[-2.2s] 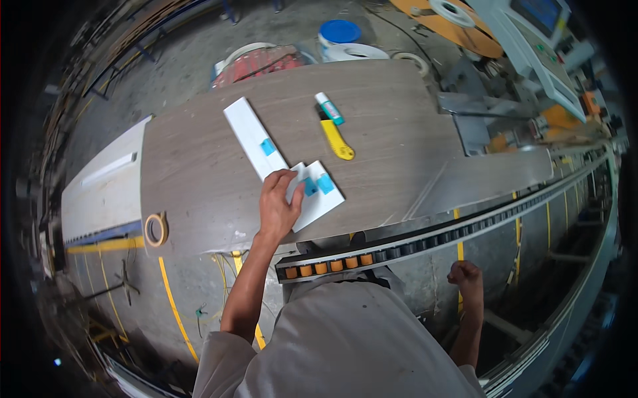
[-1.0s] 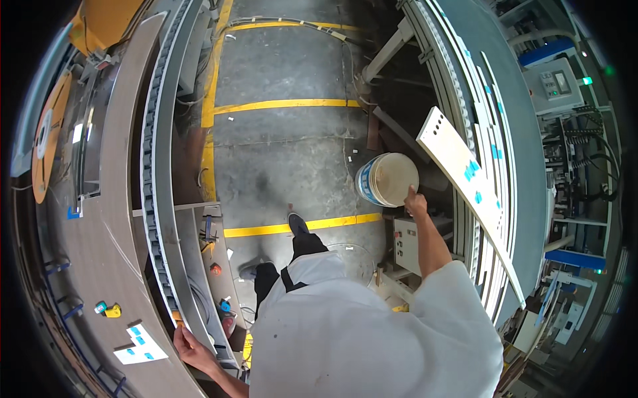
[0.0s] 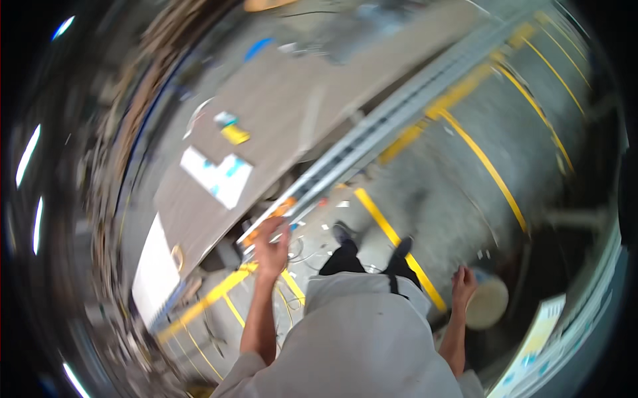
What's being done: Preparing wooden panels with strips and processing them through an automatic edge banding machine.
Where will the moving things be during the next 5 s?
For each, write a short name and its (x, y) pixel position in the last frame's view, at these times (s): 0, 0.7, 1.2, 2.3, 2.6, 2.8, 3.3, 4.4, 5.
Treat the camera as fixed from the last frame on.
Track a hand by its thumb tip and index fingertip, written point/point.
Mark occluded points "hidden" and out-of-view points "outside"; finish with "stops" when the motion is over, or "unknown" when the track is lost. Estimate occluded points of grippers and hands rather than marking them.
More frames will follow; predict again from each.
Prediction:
yellow utility knife: (234, 133) (232, 130) (284, 155) (275, 180) (282, 163) (258, 141) (217, 135) (278, 195) (259, 188)
teal and white correction pen: (225, 118) (225, 118) (225, 118) (240, 120) (172, 157) (199, 241) (253, 249) hidden hidden
short white strip with blue label: (240, 169) (240, 169) (240, 169) (240, 169) (240, 169) (240, 169) (240, 169) (240, 169) (240, 183)
short white strip with blue label: (229, 174) (229, 174) (229, 174) (229, 174) (229, 174) (229, 174) (229, 174) (229, 174) (240, 194)
left hand: (281, 228)/(278, 220) (213, 208)/(211, 204) (238, 171)/(232, 159) (234, 124)/(235, 113) (179, 164)/(179, 166) (201, 244)/(208, 237) (257, 249)/(255, 249) (230, 180)/(225, 170) (241, 180)/(237, 168)
right hand: (460, 267)/(457, 267) (239, 138)/(242, 123) (293, 162)/(298, 171) (280, 187)/(287, 179) (291, 171)/(297, 171) (266, 145)/(272, 145) (217, 137)/(227, 133) (281, 199)/(290, 198) (258, 197)/(262, 194)

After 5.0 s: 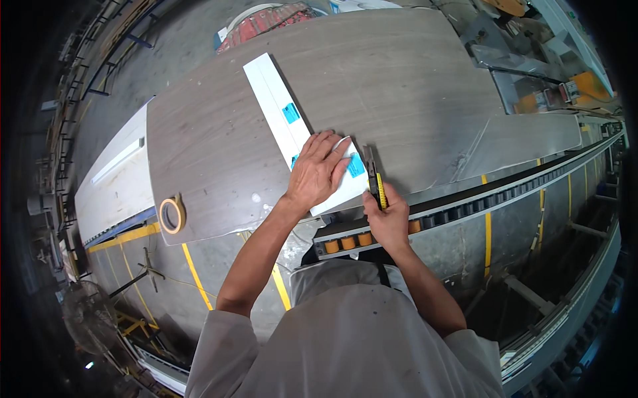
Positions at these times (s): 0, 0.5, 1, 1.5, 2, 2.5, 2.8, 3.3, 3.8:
yellow utility knife: (377, 186) (294, 212) (287, 241) (286, 242) (285, 239) (287, 240) (288, 242) (286, 249) (289, 236)
short white strip with blue label: (356, 166) (274, 192) (271, 197) (271, 196) (271, 196) (272, 195) (261, 176) (277, 193) (277, 194)
short white strip with blue label: (341, 177) (266, 199) (263, 205) (264, 206) (263, 205) (264, 206) (256, 196) stops
long white strip with blue label: (294, 119) (224, 147) (221, 150) (220, 150) (218, 150) stops
long white strip with blue label: (279, 127) (211, 153) (210, 157) (208, 157) stops
left hand: (354, 161)/(354, 140) (266, 185)/(268, 166) (263, 190)/(267, 171) (264, 191)/(267, 170) (264, 192)/(267, 170) (265, 193)/(267, 171) (295, 197)/(300, 175) (318, 213)/(324, 194) (257, 172)/(259, 155)
right hand: (365, 193)/(368, 190) (285, 216)/(294, 202) (283, 250)/(293, 249) (282, 252)/(292, 250) (281, 251)/(292, 252) (282, 251)/(292, 253) (285, 252)/(293, 254) (289, 252)/(293, 253) (285, 247)/(294, 248)

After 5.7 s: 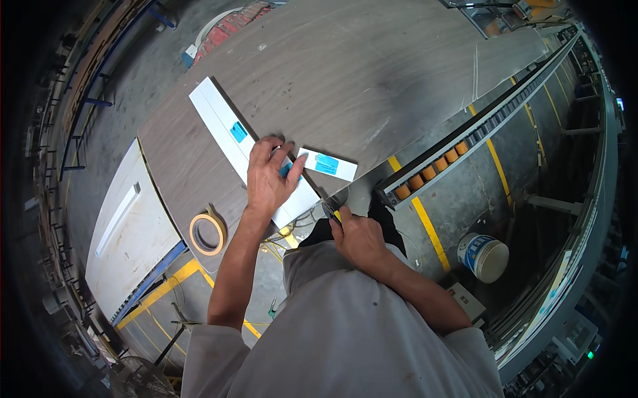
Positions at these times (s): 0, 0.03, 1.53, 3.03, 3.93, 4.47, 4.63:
yellow utility knife: (332, 210) (332, 210) (358, 174) (379, 187) (337, 209) (340, 220) (341, 222)
short white strip with blue label: (327, 164) (327, 164) (325, 163) (352, 141) stops
short white strip with blue label: (292, 175) (293, 175) (301, 178) (301, 169) (312, 163) stops
left hand: (301, 159)/(289, 147) (301, 159)/(289, 147) (296, 156)/(290, 147) (283, 159)/(278, 148) (290, 152)/(286, 140) (368, 167)/(367, 145) (372, 172)/(370, 148)
right hand: (333, 222)/(345, 220) (332, 222)/(344, 220) (347, 185)/(358, 163) (363, 193)/(375, 186) (337, 220)/(348, 218) stops

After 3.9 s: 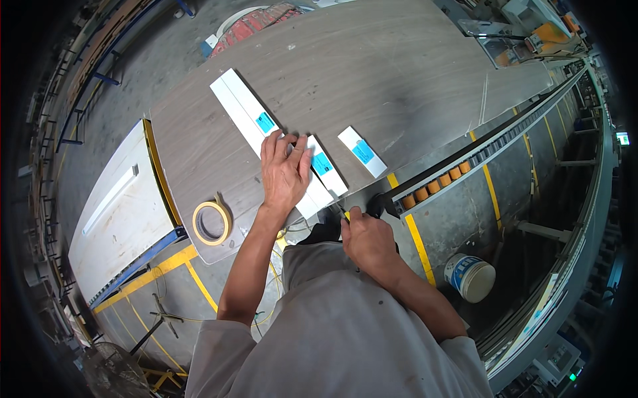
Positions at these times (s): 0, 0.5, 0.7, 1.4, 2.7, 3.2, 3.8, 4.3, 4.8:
yellow utility knife: (345, 213) (346, 224) (346, 226) (368, 215) (350, 208) (345, 213) (343, 212) (346, 214) (337, 208)
short white strip with blue label: (324, 166) (320, 165) (323, 165) (344, 154) stops
left hand: (307, 152)/(304, 140) (381, 175)/(381, 154) (383, 180)/(383, 158) (293, 143)/(287, 127) (291, 146)/(288, 134) stops
right hand: (344, 223)/(355, 222) (344, 227)/(354, 223) (346, 227)/(355, 224) (350, 219)/(365, 208) (338, 213)/(348, 209) (342, 218)/(352, 217) (340, 217)/(351, 217) (338, 218)/(343, 205) (330, 214)/(340, 209)

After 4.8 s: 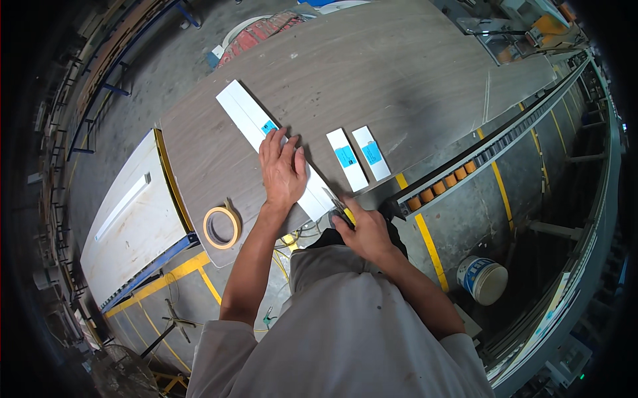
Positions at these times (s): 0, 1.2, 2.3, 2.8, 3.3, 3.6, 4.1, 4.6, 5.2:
yellow utility knife: (343, 211) (360, 229) (344, 223) (347, 223) (351, 223) (336, 223) (344, 225) (338, 222) (338, 224)
left hand: (299, 151)/(295, 139) (294, 145)/(276, 125) (356, 166)/(346, 138) (371, 181)/(367, 155) (284, 155)/(263, 137) stops
right hand: (336, 217)/(346, 212) (354, 235)/(362, 231) (342, 231)/(353, 231) (345, 233)/(351, 234) (341, 228)/(349, 220) (328, 235)/(331, 207) (336, 235)/(340, 217) (337, 228)/(345, 228) (337, 230)/(346, 230)

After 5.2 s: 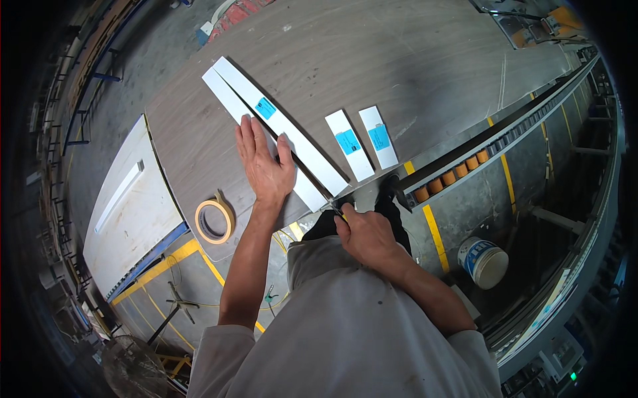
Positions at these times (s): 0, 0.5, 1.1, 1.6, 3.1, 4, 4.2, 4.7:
yellow utility knife: (339, 213) (339, 212) (364, 220) (350, 181) (409, 149) (379, 167) (387, 165) (405, 153)
short white strip with blue label: (379, 137) (379, 137) (379, 137) (379, 137) (387, 120) (397, 121) stops
short white strip with blue label: (350, 144) (350, 144) (350, 144) (350, 144) (350, 144) (350, 141) (358, 136) (375, 124)
long white strip with blue label: (253, 133) (254, 132) (255, 129) (243, 141) (242, 144) (243, 140) (244, 140) (248, 137)
right hand: (338, 220)/(348, 220) (338, 219)/(346, 218) (359, 226)/(369, 227) (343, 192)/(357, 176) (394, 151)/(410, 139) (368, 175)/(383, 161) (373, 170)/(389, 158) (389, 156)/(406, 149)

